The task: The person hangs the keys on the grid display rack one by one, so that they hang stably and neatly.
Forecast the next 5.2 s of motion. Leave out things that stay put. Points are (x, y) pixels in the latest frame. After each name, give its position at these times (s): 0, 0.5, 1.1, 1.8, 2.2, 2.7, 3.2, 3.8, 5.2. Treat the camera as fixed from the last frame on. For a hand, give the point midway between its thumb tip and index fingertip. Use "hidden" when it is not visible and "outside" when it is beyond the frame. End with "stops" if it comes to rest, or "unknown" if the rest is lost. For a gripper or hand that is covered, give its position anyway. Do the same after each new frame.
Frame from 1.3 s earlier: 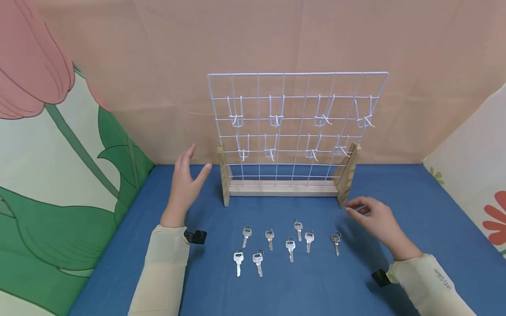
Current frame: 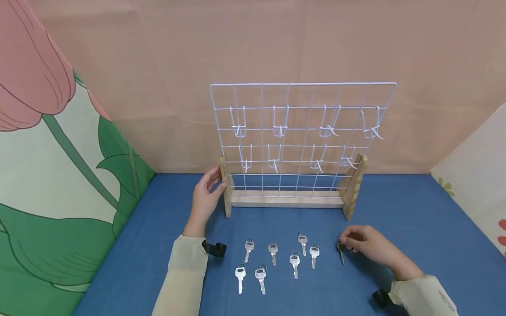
silver key with small ring: (341, 252) (332, 232) (364, 172) (373, 147) (371, 145) stops
silver key with small ring: (314, 255) (314, 255) (314, 255) (314, 255) (314, 255) (314, 255) (314, 255) (314, 258) (337, 190)
right hand: (337, 240) (332, 226) (370, 163) (378, 134) (379, 136) (330, 196) (311, 242) (312, 248) (338, 188)

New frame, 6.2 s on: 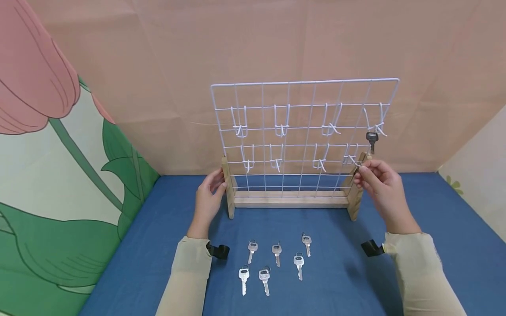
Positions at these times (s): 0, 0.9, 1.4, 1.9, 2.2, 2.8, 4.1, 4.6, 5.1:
silver key with small ring: (307, 244) (307, 244) (307, 244) (307, 245) (307, 245) (303, 222) (335, 146) (331, 142) (328, 138)
right hand: (357, 168) (341, 179) (308, 225) (301, 238) (303, 236) (304, 217) (338, 134) (333, 129) (327, 166)

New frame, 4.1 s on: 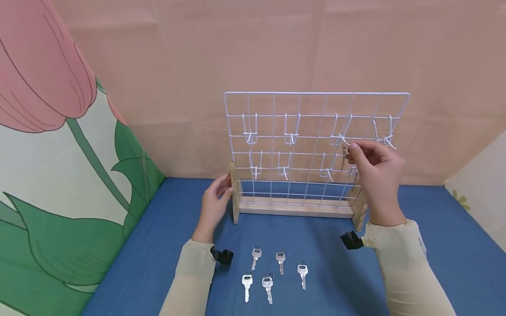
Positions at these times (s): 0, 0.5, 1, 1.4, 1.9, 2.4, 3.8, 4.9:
silver key with small ring: (344, 155) (339, 151) (336, 147) stops
silver key with small ring: (303, 275) (303, 275) (303, 275) (303, 275) (302, 275) (303, 276) (328, 199) (326, 185)
right hand: (347, 144) (342, 138) (335, 175) (303, 236) (301, 264) (301, 262) (328, 188) (329, 177)

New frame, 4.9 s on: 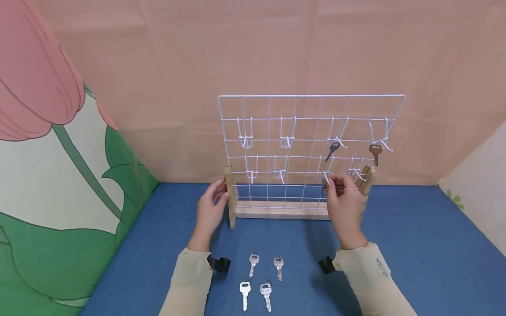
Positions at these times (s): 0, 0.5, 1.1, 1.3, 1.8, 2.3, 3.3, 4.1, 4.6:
silver key with small ring: (278, 267) (278, 267) (278, 267) (279, 265) (279, 264) (279, 246) (293, 170) (287, 154) (287, 153)
right hand: (326, 179) (311, 210) (280, 249) (279, 253) (279, 252) (277, 243) (293, 159) (287, 141) (289, 183)

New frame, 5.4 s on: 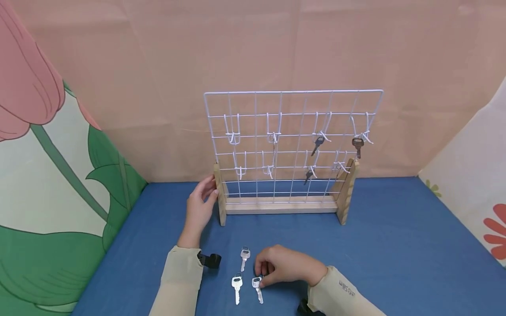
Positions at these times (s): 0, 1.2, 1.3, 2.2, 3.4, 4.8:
silver key with small ring: (258, 288) (257, 293) (257, 292) (259, 300) (271, 204) (267, 174)
right hand: (256, 282) (256, 282) (256, 281) (260, 293) (271, 201) (269, 183)

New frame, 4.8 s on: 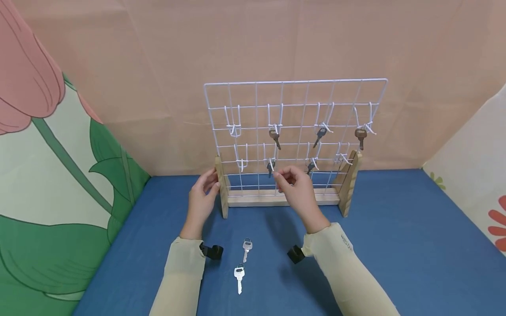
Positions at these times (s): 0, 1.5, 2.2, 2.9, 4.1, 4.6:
silver key with small ring: (247, 250) (246, 250) (247, 217) (248, 183) (233, 143) (235, 138)
right hand: (271, 176) (245, 242) (247, 215) (246, 175) (231, 132) (237, 178)

